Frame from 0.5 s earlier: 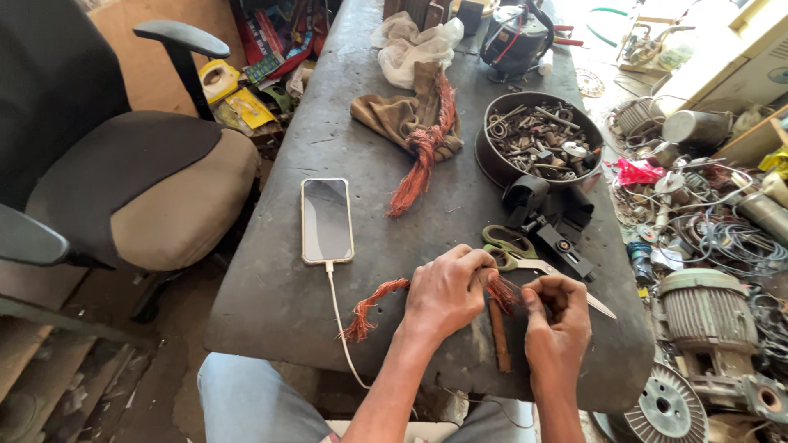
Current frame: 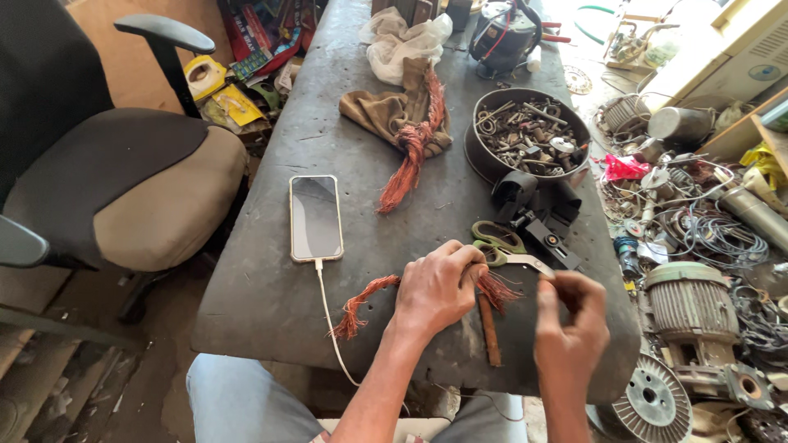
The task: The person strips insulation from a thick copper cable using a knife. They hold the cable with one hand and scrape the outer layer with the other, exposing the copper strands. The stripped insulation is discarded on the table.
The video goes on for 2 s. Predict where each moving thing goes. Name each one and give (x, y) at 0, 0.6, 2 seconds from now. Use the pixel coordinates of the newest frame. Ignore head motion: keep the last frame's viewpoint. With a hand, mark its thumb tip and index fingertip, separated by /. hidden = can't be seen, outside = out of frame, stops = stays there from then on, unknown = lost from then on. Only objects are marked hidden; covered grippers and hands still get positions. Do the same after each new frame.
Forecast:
right hand: (546, 285)/(558, 279) (513, 279)/(533, 278) (530, 313)/(529, 305)

